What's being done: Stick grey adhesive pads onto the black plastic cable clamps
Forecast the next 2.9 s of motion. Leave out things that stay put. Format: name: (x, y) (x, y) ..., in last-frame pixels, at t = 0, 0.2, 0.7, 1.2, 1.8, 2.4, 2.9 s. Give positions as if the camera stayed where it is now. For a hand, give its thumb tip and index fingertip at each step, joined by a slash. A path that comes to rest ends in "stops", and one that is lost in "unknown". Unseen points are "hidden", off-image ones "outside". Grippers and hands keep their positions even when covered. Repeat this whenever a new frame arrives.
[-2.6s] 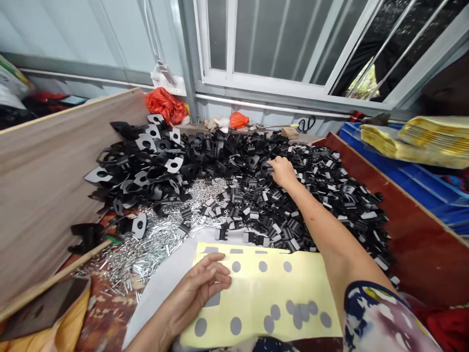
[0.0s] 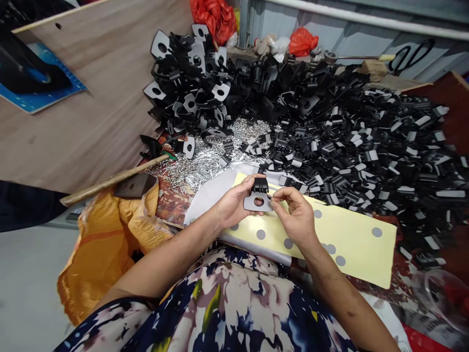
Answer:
black plastic cable clamp: (259, 193) (259, 193) (256, 194) (260, 203) hidden hidden hidden
black plastic cable clamp: hidden hidden hidden hidden hidden (238, 207) (246, 222)
left hand: (257, 178)/(264, 178) (260, 184)/(264, 179) (262, 202)/(257, 185) (266, 219)/(268, 194) (242, 151)/(242, 146) (252, 207)/(248, 193) (247, 225)/(255, 216)
right hand: (271, 202)/(274, 198) (272, 202)/(274, 199) (269, 206)/(268, 188) (272, 215)/(267, 204) (343, 112)/(332, 107) (269, 202)/(260, 196) (252, 198)/(245, 188)

